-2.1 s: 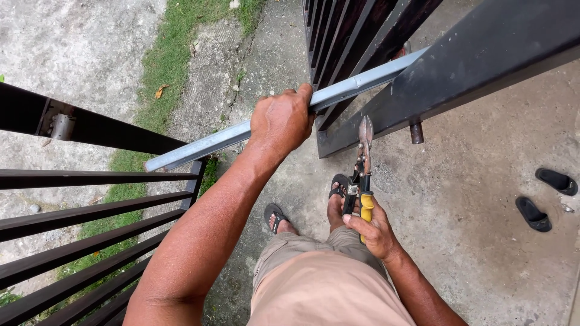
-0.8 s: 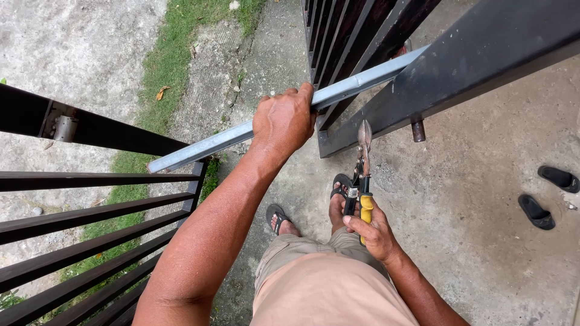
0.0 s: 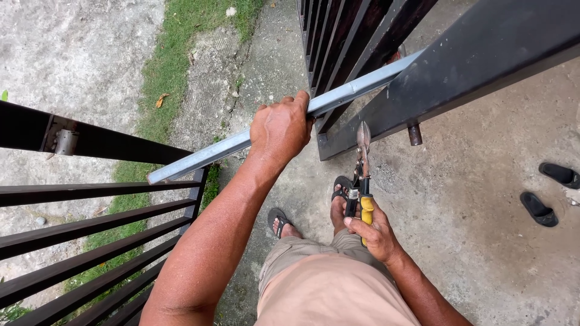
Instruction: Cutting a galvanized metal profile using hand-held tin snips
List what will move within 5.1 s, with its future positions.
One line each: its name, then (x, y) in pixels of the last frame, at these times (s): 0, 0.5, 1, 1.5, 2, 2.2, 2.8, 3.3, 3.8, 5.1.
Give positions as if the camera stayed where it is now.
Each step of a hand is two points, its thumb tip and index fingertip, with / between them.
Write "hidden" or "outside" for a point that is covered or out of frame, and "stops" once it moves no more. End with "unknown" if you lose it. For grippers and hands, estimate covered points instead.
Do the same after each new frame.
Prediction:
yellow-handled tin snips: (362, 181) (366, 181) (370, 180) (366, 179) (365, 167) (363, 162) (357, 163) (355, 164) (359, 166) (356, 172)
right hand: (348, 219)/(351, 202) (353, 222)/(350, 206) (356, 221)/(354, 203) (353, 220)/(349, 204) (356, 211)/(352, 193) (356, 206)/(353, 188) (348, 205)/(344, 188) (344, 207)/(341, 189) (347, 210)/(346, 195) (346, 215)/(345, 196)

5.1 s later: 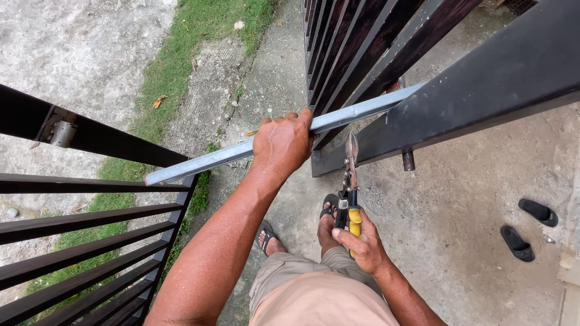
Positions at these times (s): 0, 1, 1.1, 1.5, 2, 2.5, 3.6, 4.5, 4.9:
galvanized metal channel profile: (332, 120) (332, 119) (332, 119) (333, 115) (329, 113) (337, 102) (326, 108) (332, 114) (339, 115)
yellow-handled tin snips: (350, 191) (354, 189) (355, 188) (357, 192) (361, 195) (361, 197) (371, 206) (363, 191) (375, 176)
left hand: (309, 134)/(303, 125) (311, 132)/(303, 125) (310, 135)/(304, 125) (317, 121)/(306, 116) (313, 113)/(299, 120) (328, 94)/(306, 104) (315, 103)/(301, 114) (330, 123)/(304, 115) (338, 127)/(314, 115)
right hand: (338, 232)/(337, 214) (341, 231)/(339, 206) (337, 229)/(340, 205) (343, 234)/(343, 214) (351, 239)/(346, 217) (351, 243)/(344, 221) (360, 249)/(357, 228) (354, 242)/(351, 223) (366, 229)/(366, 208)

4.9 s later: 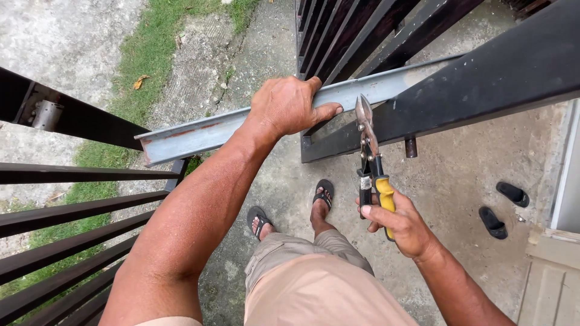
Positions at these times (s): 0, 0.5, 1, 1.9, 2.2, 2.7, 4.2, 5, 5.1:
yellow-handled tin snips: (372, 158) (367, 151) (362, 148) (359, 146) stops
right hand: (363, 211)/(362, 190) (359, 200)/(359, 185) (349, 194)/(353, 183) (346, 191)/(352, 180) stops

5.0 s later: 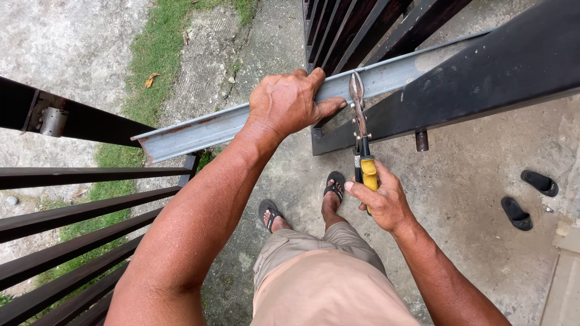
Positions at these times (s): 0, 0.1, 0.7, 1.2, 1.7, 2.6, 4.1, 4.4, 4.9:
galvanized metal channel profile: (337, 88) (337, 87) (336, 88) (341, 90) (340, 89) (340, 89) (290, 109) (237, 147) (207, 173)
yellow-handled tin snips: (362, 139) (362, 139) (362, 141) (370, 146) (366, 139) (366, 137) (393, 98) (427, 101) (479, 98)
left hand: (342, 105)/(314, 87) (342, 105)/(314, 87) (343, 104)/(315, 85) (340, 111)/(316, 81) (341, 111)/(316, 81) (342, 111)/(315, 82) (282, 142)/(254, 110) (218, 185)/(189, 148) (189, 209)/(150, 183)
right hand: (348, 186)/(356, 178) (347, 187)/(355, 178) (351, 186)/(359, 175) (358, 193)/(365, 182) (356, 186)/(363, 171) (355, 180)/(367, 173) (373, 173)/(439, 82) (386, 169)/(448, 89) (435, 144)/(459, 99)

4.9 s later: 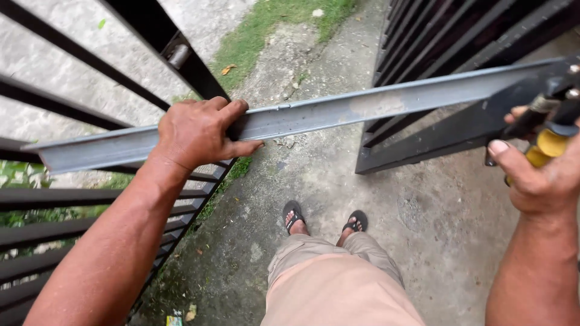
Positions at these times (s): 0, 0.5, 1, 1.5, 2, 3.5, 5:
galvanized metal channel profile: (283, 120) (253, 145) (250, 139) (248, 140) (254, 127) (261, 122) (254, 117)
yellow-handled tin snips: (553, 104) (503, 128) (364, 123) (345, 85) (355, 112) (380, 96) (353, 111)
left hand: (259, 144)/(237, 113) (238, 167)/(214, 136) (239, 158)/(218, 135) (240, 158)/(219, 137) (250, 145)/(227, 120) (248, 142)/(222, 112) (249, 136)/(222, 105)
right hand: (497, 142)/(531, 105) (477, 179)/(465, 137) (401, 152)/(388, 152) (387, 99)/(354, 103) (387, 128)/(368, 133) (416, 105)/(391, 105) (382, 127)/(372, 138)

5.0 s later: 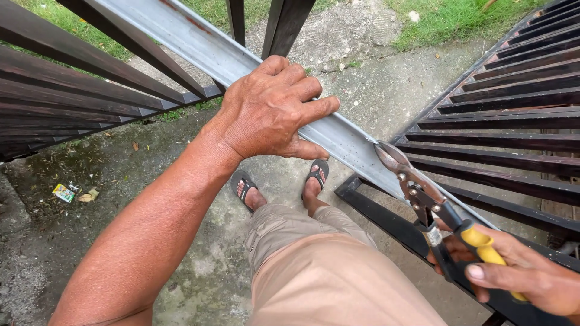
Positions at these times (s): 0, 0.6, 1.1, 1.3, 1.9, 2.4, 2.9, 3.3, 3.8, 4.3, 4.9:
galvanized metal channel profile: (353, 148) (344, 149) (342, 148) (344, 146) (345, 146) (347, 145) (346, 143) (350, 145) (350, 145) (341, 142) (339, 152)
yellow-handled tin snips: (440, 216) (427, 206) (417, 209) (418, 211) (437, 206) (434, 210) (428, 209) (438, 210) (463, 208) (423, 185) (434, 234)
left hand: (327, 158)/(331, 103) (318, 160)/(317, 109) (317, 159)/(318, 111) (320, 159)/(320, 110) (321, 159)/(322, 109) (323, 158)/(324, 106) (321, 154)/(322, 108) (324, 155)/(327, 106) (323, 156)/(324, 107) (318, 158)/(325, 106) (315, 161)/(321, 111)
right hand: (466, 271)/(430, 249) (452, 260)/(430, 248) (437, 268)/(420, 257) (431, 271)/(422, 259) (465, 269)/(433, 238) (459, 267)/(427, 226) (453, 265)/(419, 225) (467, 270)/(433, 223) (509, 270)/(458, 223) (443, 215)/(467, 158) (455, 304)/(425, 261)

